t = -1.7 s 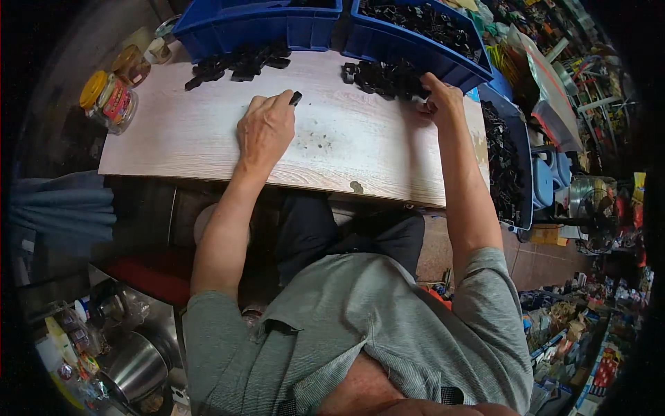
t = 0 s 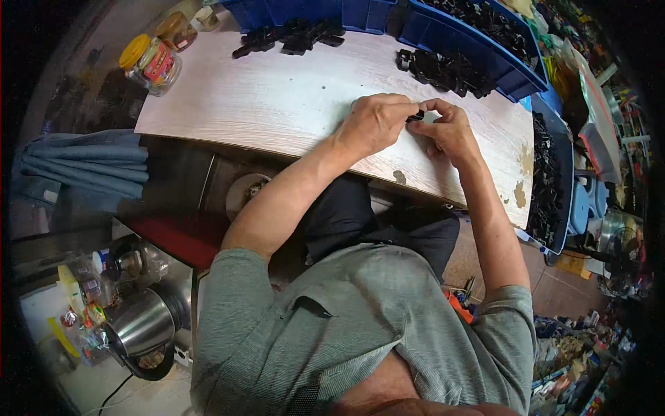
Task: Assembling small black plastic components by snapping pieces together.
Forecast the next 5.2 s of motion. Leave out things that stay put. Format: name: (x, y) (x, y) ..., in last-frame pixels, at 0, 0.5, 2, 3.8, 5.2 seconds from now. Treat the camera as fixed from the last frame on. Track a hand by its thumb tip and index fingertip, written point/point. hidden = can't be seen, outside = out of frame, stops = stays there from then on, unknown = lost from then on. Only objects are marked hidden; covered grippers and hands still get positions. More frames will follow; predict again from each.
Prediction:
black plastic insert: hidden hidden (343, 77) (431, 117) hidden
black plastic buckle frame: hidden hidden (453, 110) (433, 119) hidden
left hand: (406, 114)/(418, 107) (370, 89)/(372, 71) (396, 103)/(406, 85) (414, 118)/(429, 112) (380, 80)/(379, 66)
right hand: (411, 124)/(418, 114) (415, 123)/(423, 116) (460, 116)/(458, 122) (424, 127)/(427, 117) (450, 96)/(448, 104)

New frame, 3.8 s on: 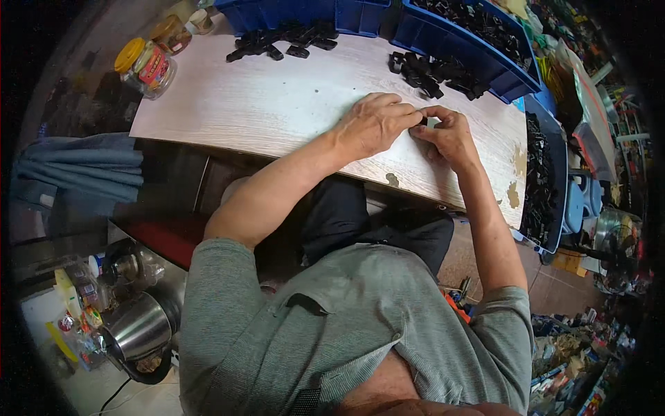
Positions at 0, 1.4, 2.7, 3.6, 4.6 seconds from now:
black plastic insert: hidden (368, 72) (416, 121) (455, 110) hidden
black plastic buckle frame: hidden (435, 98) (421, 121) (457, 113) hidden
left hand: (404, 120)/(419, 114) (371, 83)/(369, 69) (402, 121)/(415, 114) (295, 58)/(301, 47) (333, 65)/(331, 59)
right hand: (414, 129)/(418, 118) (441, 97)/(438, 105) (401, 128)/(409, 120) (460, 118)/(462, 118) (424, 93)/(435, 97)

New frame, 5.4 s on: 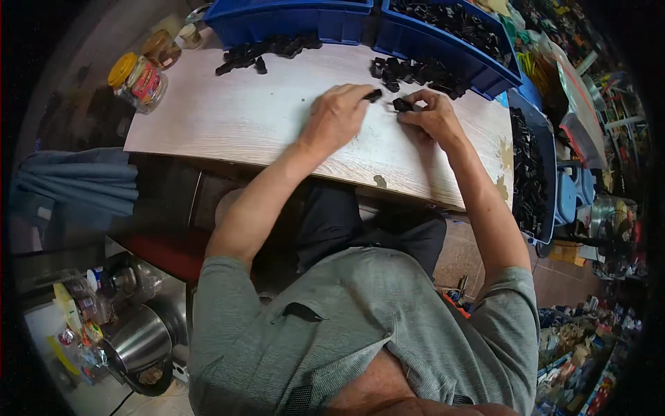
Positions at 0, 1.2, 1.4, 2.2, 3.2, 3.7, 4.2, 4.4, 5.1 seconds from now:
black plastic insert: (373, 96) (410, 115) (408, 110) hidden hidden hidden hidden hidden hidden
black plastic buckle frame: (403, 105) (414, 116) (410, 113) hidden hidden hidden hidden hidden hidden
black plastic insert: (261, 66) (261, 66) (261, 66) (288, 68) (350, 105) (362, 109) (404, 105) (419, 118) (419, 119)
left hand: (366, 99)/(371, 86) (391, 119)/(398, 112) (328, 80)/(325, 62) (281, 70)/(276, 67) (345, 109)/(346, 95) (356, 115)/(357, 100) (397, 108)/(401, 98) (409, 115)/(416, 109) (370, 84)/(374, 75)
right hand: (402, 115)/(407, 102) (398, 122)/(402, 113) (407, 120)/(415, 115) (464, 86)/(469, 94) (439, 118)/(441, 105) (418, 116)/(422, 112) (411, 123)/(416, 112) (411, 126)/(414, 118) (413, 128)/(418, 120)

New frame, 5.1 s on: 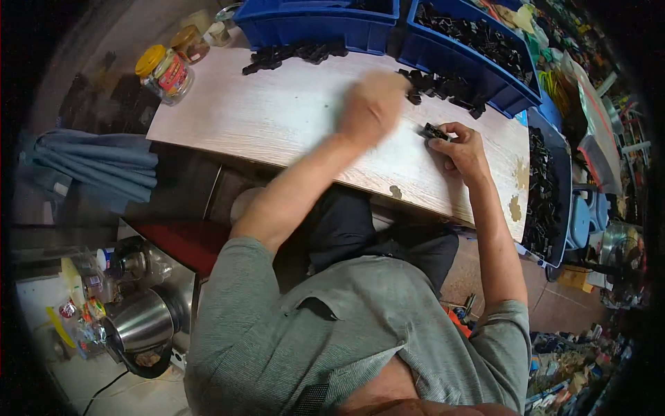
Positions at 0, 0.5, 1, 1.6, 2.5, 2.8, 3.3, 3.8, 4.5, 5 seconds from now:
black plastic insert: (434, 131) (463, 120) hidden hidden hidden hidden hidden hidden hidden hidden
black plastic buckle frame: (436, 133) (463, 123) hidden hidden hidden hidden hidden hidden hidden hidden
black plastic insert: hidden (327, 63) (357, 76) (396, 93) (417, 127) (415, 129) (417, 129) (444, 120) hidden hidden
black plastic buckle frame: hidden (471, 107) (471, 107) (466, 114) (422, 129) (419, 130) (420, 131) (447, 124) hidden hidden
black plastic insert: hidden hidden (330, 65) (330, 65) (330, 65) (330, 65) (330, 65) (334, 60) (369, 85) (369, 83)
left hand: (387, 94)/(392, 85) (318, 59)/(324, 53) (349, 79)/(353, 70) (397, 100)/(396, 89) (410, 127)/(420, 119) (403, 129)/(418, 123) (400, 134)/(415, 125) (338, 69)/(335, 58) (362, 91)/(364, 84) (364, 89)/(365, 76)
right hand: (428, 139)/(433, 131) (469, 130)/(471, 130) (490, 112)/(491, 119) (465, 119)/(462, 123) (411, 139)/(417, 126) (409, 136)/(415, 126) (409, 137)/(414, 125) (449, 129)/(455, 129) (468, 91)/(474, 99) (464, 110)/(468, 117)

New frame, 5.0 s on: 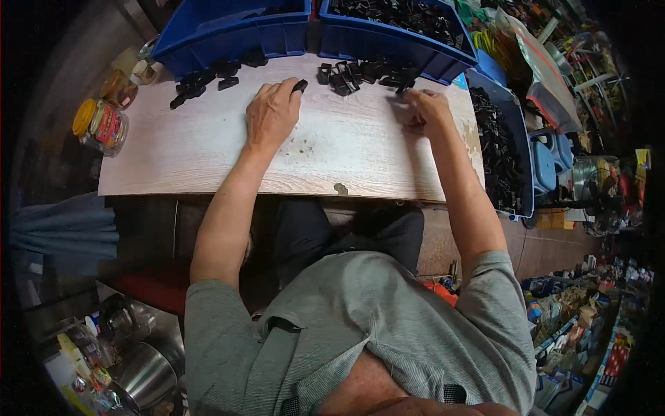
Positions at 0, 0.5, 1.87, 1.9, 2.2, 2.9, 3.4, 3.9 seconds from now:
black plastic insert: (299, 86) (348, 110) (373, 117) (372, 117) (369, 115) hidden hidden hidden
black plastic buckle frame: (403, 87) (381, 111) (378, 117) (377, 117) (371, 117) hidden hidden hidden
black plastic insert: (228, 82) (228, 82) (228, 82) (228, 82) (228, 82) (258, 88) (257, 84) (294, 92)
left hand: (295, 93)/(294, 80) (346, 114)/(342, 101) (360, 122)/(370, 112) (359, 124)/(369, 114) (319, 99)/(326, 87) (247, 79)/(249, 76) (250, 82)/(247, 81) (293, 99)/(291, 85)
right hand: (402, 90)/(407, 97) (383, 115)/(388, 121) (367, 125)/(370, 115) (367, 125)/(370, 115) (371, 126)/(378, 118) (425, 91)/(431, 87) (393, 87)/(399, 84) (385, 88)/(391, 88)

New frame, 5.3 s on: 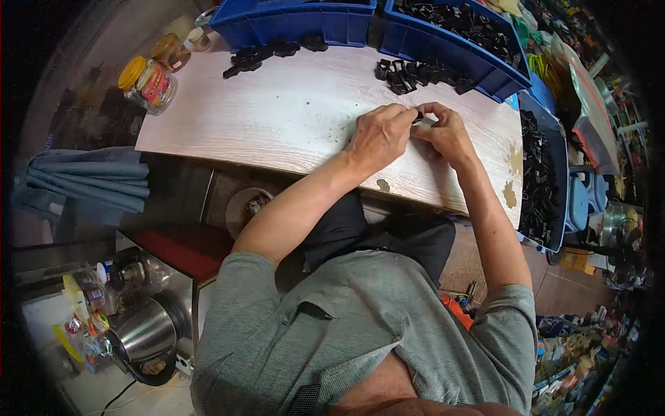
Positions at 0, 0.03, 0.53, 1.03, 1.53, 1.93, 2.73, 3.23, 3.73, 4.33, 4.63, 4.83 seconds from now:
black plastic insert: (418, 114) (417, 114) (419, 122) (411, 118) (416, 117) (454, 114) hidden hidden hidden hidden hidden hidden
black plastic buckle frame: (420, 119) (419, 118) (422, 123) (413, 120) (416, 120) (453, 117) hidden hidden hidden hidden hidden hidden
black plastic insert: hidden hidden hidden hidden hidden hidden (349, 80) (361, 91) (366, 95) (438, 116) stops
black plastic buckle frame: hidden hidden hidden hidden hidden hidden (461, 88) (458, 89) (438, 111) (440, 120) stops
left hand: (406, 122)/(412, 113) (407, 121)/(413, 112) (402, 125)/(412, 114) (352, 63)/(356, 51) (316, 61)/(319, 55) (332, 80)/(333, 75) (341, 85)/(337, 74) (351, 97)/(356, 83) (361, 101)/(363, 89) (428, 113)/(438, 107) (429, 115)/(441, 110) (425, 121)/(438, 116)
right hand: (413, 128)/(416, 111) (412, 127)/(416, 110) (409, 130)/(412, 119) (411, 129)/(417, 122) (414, 128)/(420, 122) (455, 120)/(460, 122) (460, 94)/(470, 77) (458, 85)/(463, 83) (449, 114)/(454, 117) (438, 124)/(440, 116) stops

